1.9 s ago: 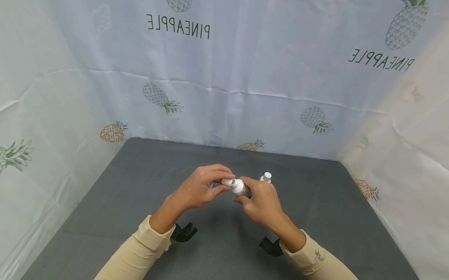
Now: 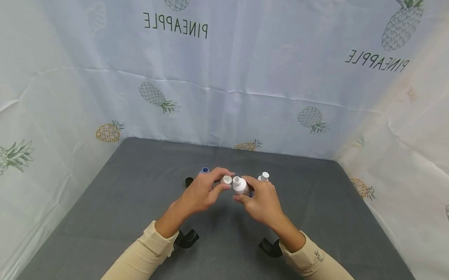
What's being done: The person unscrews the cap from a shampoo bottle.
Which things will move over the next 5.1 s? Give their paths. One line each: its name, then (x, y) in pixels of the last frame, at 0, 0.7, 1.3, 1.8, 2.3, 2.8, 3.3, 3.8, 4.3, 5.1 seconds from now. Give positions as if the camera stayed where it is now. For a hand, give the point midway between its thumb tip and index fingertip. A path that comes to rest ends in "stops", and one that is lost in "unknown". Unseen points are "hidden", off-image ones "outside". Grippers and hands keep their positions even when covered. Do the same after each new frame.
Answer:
right hand: (236, 192) (237, 192) (237, 189) (238, 186) (239, 183) (239, 184) (238, 183) (237, 184) stops

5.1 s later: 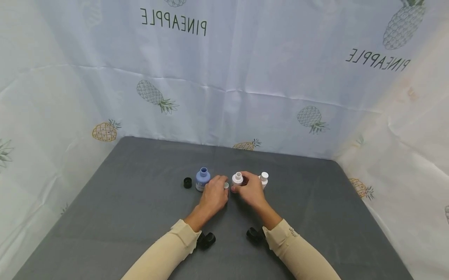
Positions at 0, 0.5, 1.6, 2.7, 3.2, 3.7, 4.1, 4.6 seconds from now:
left hand: (227, 187) (228, 187) (236, 181) (266, 177) (267, 175) (267, 176) (270, 175) (275, 172)
right hand: (234, 184) (233, 185) (244, 183) (269, 181) (264, 183) stops

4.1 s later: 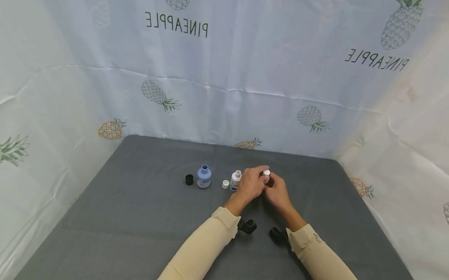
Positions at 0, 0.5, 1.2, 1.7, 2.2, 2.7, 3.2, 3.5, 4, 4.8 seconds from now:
left hand: (269, 173) (274, 170) (277, 170) (278, 170) (281, 168) (279, 167) (275, 171) (276, 167) (274, 173) (270, 172)

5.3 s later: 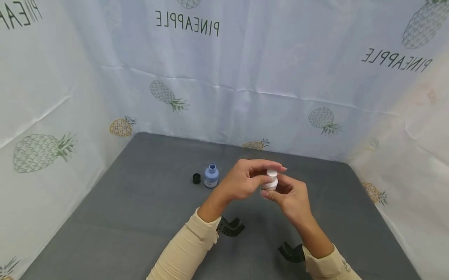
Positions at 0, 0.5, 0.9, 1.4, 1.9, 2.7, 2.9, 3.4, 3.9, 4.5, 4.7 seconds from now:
small white bottle with white cap: (269, 183) (268, 184) (268, 186) (268, 187) (268, 188) (266, 188) (265, 188) stops
left hand: (279, 175) (278, 178) (276, 179) (276, 179) (274, 180) (272, 183) (273, 184) (270, 181) (270, 178) (269, 185) (268, 184)
right hand: (264, 185) (262, 188) (262, 189) (263, 189) (262, 189) (261, 190) (260, 191) (258, 189) (257, 189) stops

